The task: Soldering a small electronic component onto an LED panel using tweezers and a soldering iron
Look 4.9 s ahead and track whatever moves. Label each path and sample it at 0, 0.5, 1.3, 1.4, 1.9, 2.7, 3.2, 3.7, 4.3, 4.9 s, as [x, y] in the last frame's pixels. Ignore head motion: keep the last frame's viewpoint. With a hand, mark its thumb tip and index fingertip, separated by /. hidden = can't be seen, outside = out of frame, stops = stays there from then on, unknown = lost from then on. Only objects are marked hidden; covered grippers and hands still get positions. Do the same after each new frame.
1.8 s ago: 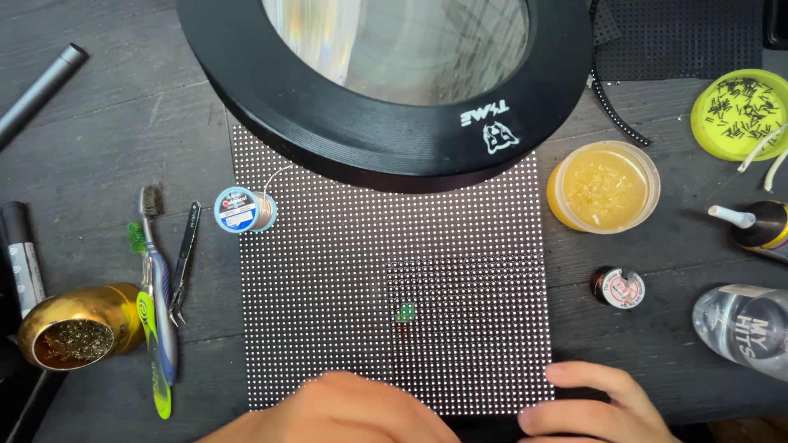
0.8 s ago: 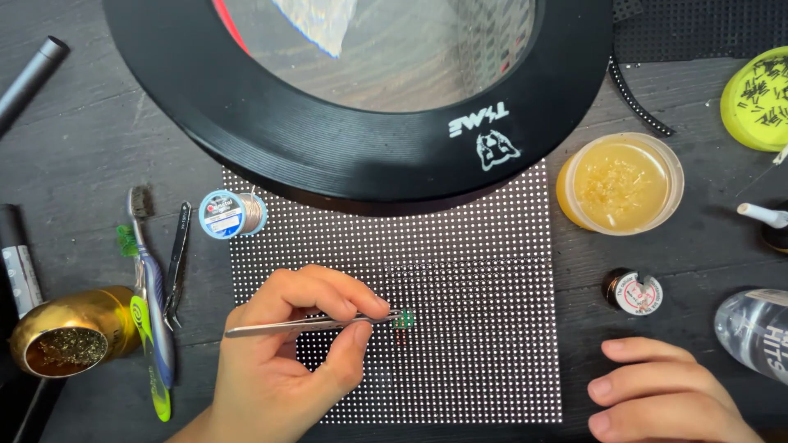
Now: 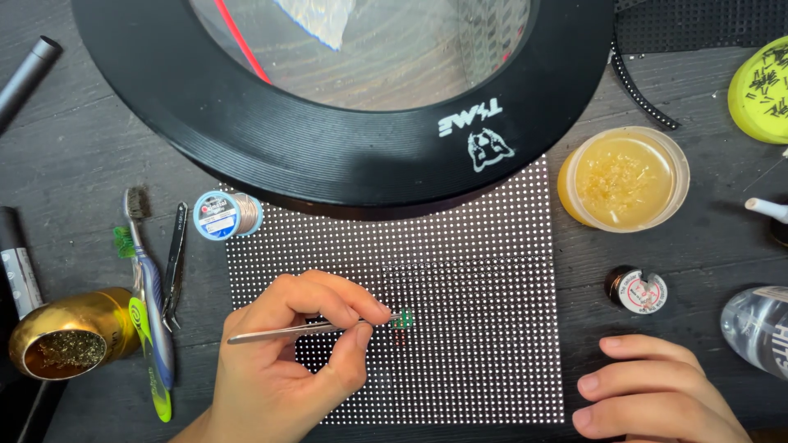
silver curved-tip tweezers: [313, 329] [308, 324] [307, 330] [307, 331] [306, 335] [338, 372] [371, 358] stops
left hand: [362, 327]/[348, 327] [358, 322]/[342, 324] outside outside [352, 328]/[343, 328] [370, 384]/[255, 372] [383, 367]/[329, 374] [389, 364]/[341, 366] [387, 366]/[337, 371] [383, 361]/[334, 364]
right hand: [624, 434]/[585, 416] [604, 433]/[585, 412] outside/[522, 431] outside/[542, 435] outside [515, 433]/[513, 400] stops

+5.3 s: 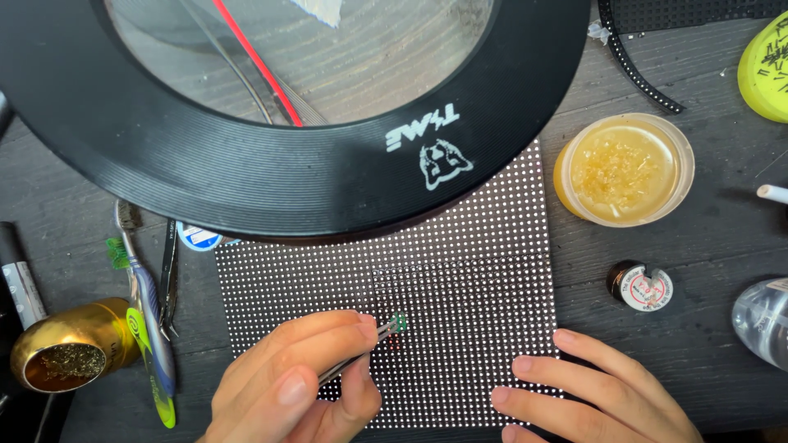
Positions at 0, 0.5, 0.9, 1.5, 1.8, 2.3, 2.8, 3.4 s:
silver curved-tip tweezers: [342, 364] [342, 364] [341, 367] [342, 368] [342, 368] [342, 368] [341, 369] [257, 343]
left hand: [361, 362]/[291, 370] [363, 364]/[291, 372] [365, 366]/[294, 369] [366, 362]/[289, 369] [366, 363]/[291, 371] [369, 365]/[296, 372] [368, 364]/[295, 371] [304, 353]/[144, 301]

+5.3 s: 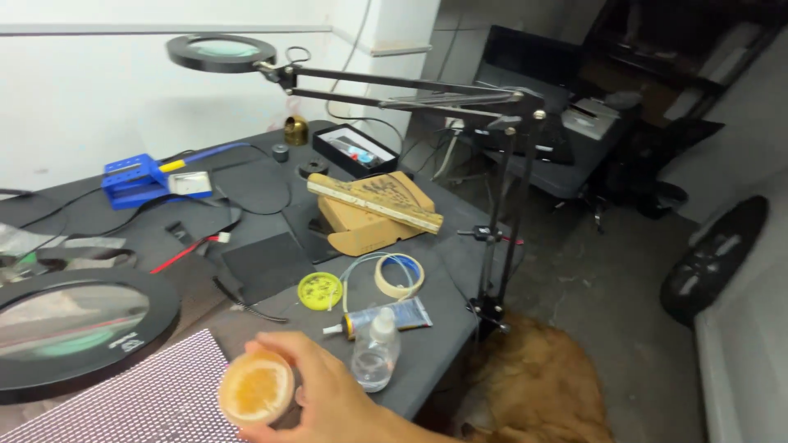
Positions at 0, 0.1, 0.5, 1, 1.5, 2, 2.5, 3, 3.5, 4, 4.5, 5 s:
silver curved-tip tweezers: hidden hidden outside [221, 429] [223, 427] [222, 428] [223, 427] [215, 421] outside outside outside outside
clear tub of amber flux paste: [257, 389] [260, 400] [264, 417] [254, 416] [253, 417] [253, 418] [251, 419] [252, 417] [259, 384] [223, 375] [208, 387] [208, 387]
right hand: [249, 434]/[263, 339] outside/[268, 350] outside/[265, 374] outside/[258, 380] outside/[258, 382] outside/[258, 382] outside/[257, 384] outside/[255, 382] [257, 414]/[268, 350] [227, 398]/[229, 346] outside outside

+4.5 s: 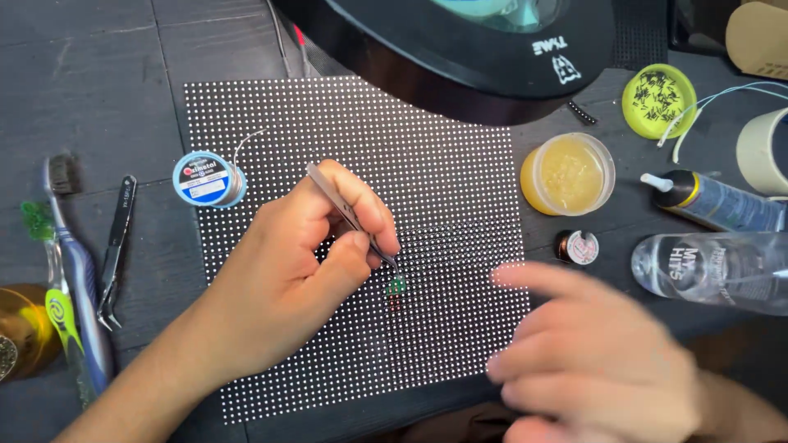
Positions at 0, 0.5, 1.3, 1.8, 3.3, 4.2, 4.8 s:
silver curved-tip tweezers: [353, 219] [347, 226] [339, 220] [326, 190] [509, 362] [507, 359] [491, 367]
clear tub of amber flux paste: [568, 175] [568, 175] [568, 175] [568, 175] [545, 299] [553, 298] [582, 288]
left hand: [359, 238]/[379, 238] [352, 248]/[374, 249] [347, 238]/[365, 234] [342, 206]/[354, 192] [486, 395]/[516, 373] [490, 388]/[502, 375] [483, 400]/[486, 396]
right hand: [523, 432]/[516, 388] outside/[474, 407] outside/[453, 405] [545, 244]/[547, 209] [492, 334]/[593, 296] [484, 322]/[604, 289] [514, 317]/[615, 253]

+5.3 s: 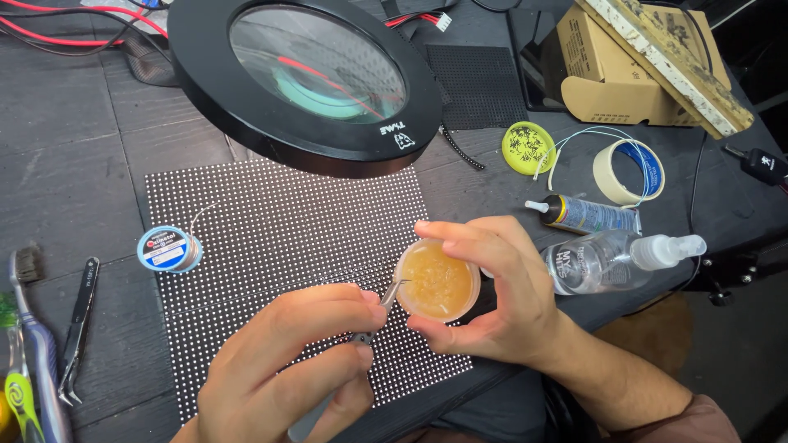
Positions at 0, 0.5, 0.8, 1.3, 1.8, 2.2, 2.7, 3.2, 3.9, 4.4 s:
silver curved-tip tweezers: [362, 337] [359, 338] [341, 339] [322, 310] [298, 298] [386, 332] [393, 332] [392, 334] [256, 275] [272, 272]
clear tub of amber flux paste: [437, 281] [437, 285] [434, 284] [429, 286] [430, 284] [425, 295] [423, 302] [422, 302] [462, 219] [462, 217]
left hand: [360, 359]/[360, 356] [363, 361]/[363, 361] [360, 335]/[348, 332] [347, 306]/[324, 297] [321, 293]/[308, 287] [381, 367]/[385, 344] [389, 354]/[394, 343] [384, 360]/[391, 342] [276, 273]/[266, 266] [283, 282]/[283, 278]
right hand: [407, 320]/[448, 247] [409, 327]/[448, 252] [401, 329]/[450, 253] [392, 338]/[447, 258] [394, 332]/[446, 259] [395, 342]/[441, 261] [390, 340]/[437, 267] [389, 347]/[439, 268] [438, 234]/[456, 189] [415, 273]/[433, 259]

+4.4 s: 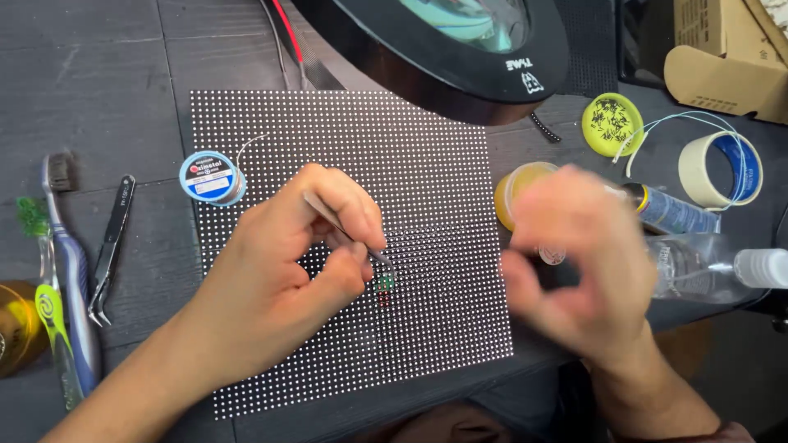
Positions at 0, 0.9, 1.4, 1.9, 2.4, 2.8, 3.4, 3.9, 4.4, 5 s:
silver curved-tip tweezers: [348, 233] [355, 237] [354, 235] [339, 214] [335, 210] [350, 232] [346, 225] [327, 171] [334, 199] [318, 234]
left hand: [358, 246]/[362, 242] [346, 258]/[366, 251] [347, 254]/[365, 251] [337, 235]/[345, 221] [340, 227]/[345, 214] [359, 233]/[360, 232] [362, 215]/[367, 217] [341, 173]/[324, 146] [324, 237]/[309, 252] unknown
right hand: [502, 257]/[524, 244] outside/[412, 394] outside/[410, 399] outside/[410, 396] [428, 422]/[448, 425] [501, 383]/[493, 377] [546, 364]/[539, 350] [558, 365]/[551, 355] [597, 425]/[538, 386] [497, 247]/[489, 239]

